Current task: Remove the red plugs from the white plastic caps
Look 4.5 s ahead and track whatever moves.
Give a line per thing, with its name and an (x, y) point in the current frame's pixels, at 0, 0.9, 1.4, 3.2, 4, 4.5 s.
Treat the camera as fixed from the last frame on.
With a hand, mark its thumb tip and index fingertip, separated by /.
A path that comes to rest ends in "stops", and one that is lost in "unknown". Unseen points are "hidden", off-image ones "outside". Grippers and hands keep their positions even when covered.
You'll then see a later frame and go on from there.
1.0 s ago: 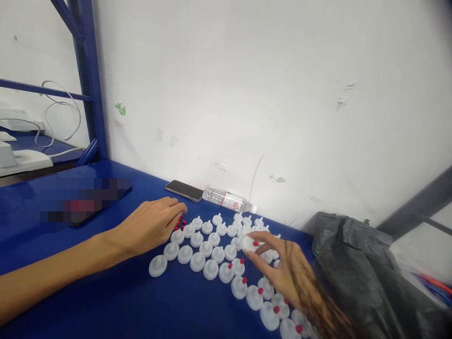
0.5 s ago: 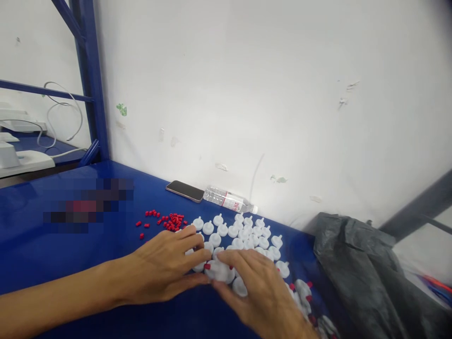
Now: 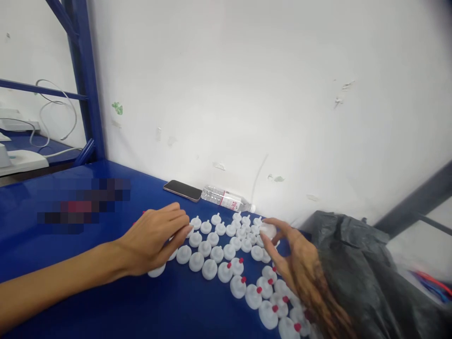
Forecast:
white plastic cap: (237, 266) (237, 266) (248, 246) hidden (239, 266) hidden
right hand: (263, 237)/(263, 224) (251, 254)/(246, 250) (255, 248)/(249, 249) unknown

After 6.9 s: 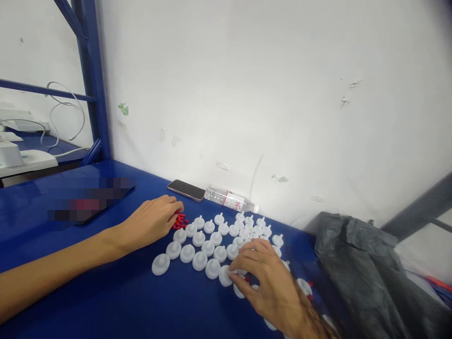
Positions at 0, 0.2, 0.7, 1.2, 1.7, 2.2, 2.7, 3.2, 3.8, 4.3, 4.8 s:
white plastic cap: (240, 289) (240, 289) (242, 287) (233, 255) (206, 307) (211, 278) (250, 252) (250, 250) (245, 282) (241, 287) (240, 285)
left hand: (174, 212)/(179, 214) (175, 214)/(179, 217) (174, 216)/(177, 219) (187, 219)/(188, 223) (191, 234)/(197, 237) unknown
right hand: (230, 273)/(229, 277) (234, 268)/(233, 266) (241, 280)/(248, 284) (249, 250)/(246, 249) outside/(207, 284) (210, 297)/(212, 267) (249, 257)/(243, 245) (249, 256)/(252, 256) (245, 271)/(248, 274) (244, 280)/(245, 275) (259, 313)/(253, 289)

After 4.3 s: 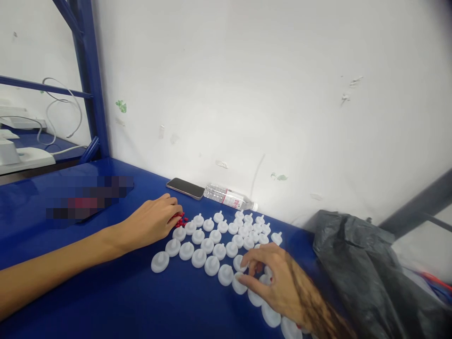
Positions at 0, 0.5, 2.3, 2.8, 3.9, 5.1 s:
white plastic cap: (256, 296) (256, 293) (245, 243) (265, 253) (251, 276) (251, 276)
right hand: (243, 277)/(244, 273) (258, 309)/(252, 285) (249, 248)/(241, 237) (257, 253)/(258, 254) (268, 296)/(265, 284) (270, 295)/(266, 283)

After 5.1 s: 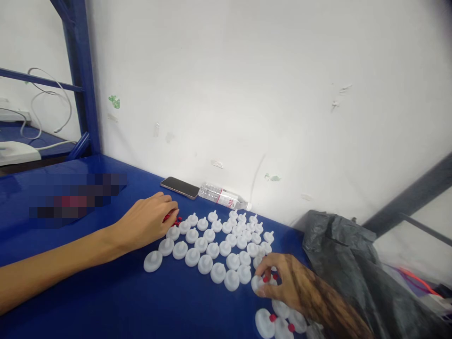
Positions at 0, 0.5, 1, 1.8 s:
white plastic cap: (259, 284) (260, 263) (269, 283) hidden
left hand: (176, 210)/(171, 217) (181, 212)/(178, 219) (182, 215)/(179, 222) (183, 218)/(183, 223)
right hand: (262, 292)/(258, 281) (255, 250)/(252, 253) (277, 302)/(265, 287) unknown

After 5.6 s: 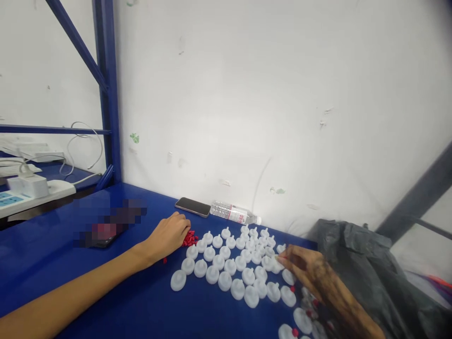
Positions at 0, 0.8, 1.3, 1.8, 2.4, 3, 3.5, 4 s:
white plastic cap: (280, 261) (219, 258) (248, 245) (271, 235) (281, 274) hidden hidden hidden
right hand: (279, 256)/(283, 266) (207, 269)/(216, 258) unknown

